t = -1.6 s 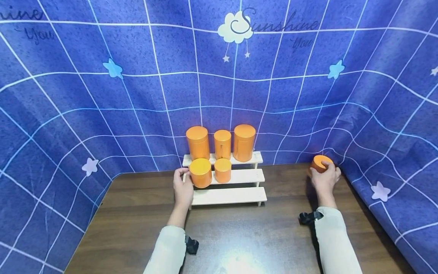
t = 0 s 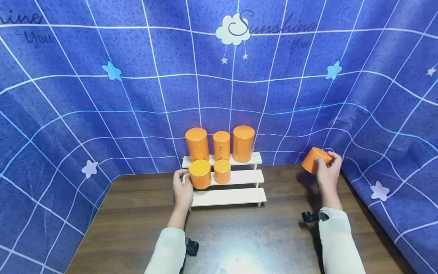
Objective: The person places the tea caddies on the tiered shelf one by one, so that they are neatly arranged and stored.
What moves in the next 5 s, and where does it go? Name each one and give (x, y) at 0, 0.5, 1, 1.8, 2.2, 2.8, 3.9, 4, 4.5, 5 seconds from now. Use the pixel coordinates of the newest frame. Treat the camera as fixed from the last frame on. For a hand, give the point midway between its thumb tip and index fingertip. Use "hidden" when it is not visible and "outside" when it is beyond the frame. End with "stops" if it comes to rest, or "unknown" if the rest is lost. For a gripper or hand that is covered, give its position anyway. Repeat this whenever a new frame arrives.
short orange tea caddy: (315, 161) (312, 158) (302, 157) (294, 157) (289, 158) (280, 163) (262, 167) (260, 167) (250, 170) (244, 172)
right hand: (318, 156) (313, 153) (305, 154) (297, 153) (290, 155) (281, 159) (260, 163) (258, 164) (248, 168) (242, 171)

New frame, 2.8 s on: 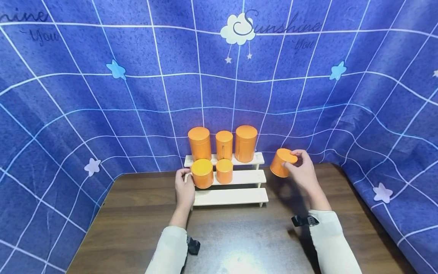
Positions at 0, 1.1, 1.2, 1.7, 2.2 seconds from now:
short orange tea caddy: (283, 163) (265, 167) (263, 167) (253, 170) (247, 172)
right hand: (283, 159) (263, 164) (261, 164) (251, 168) (245, 171)

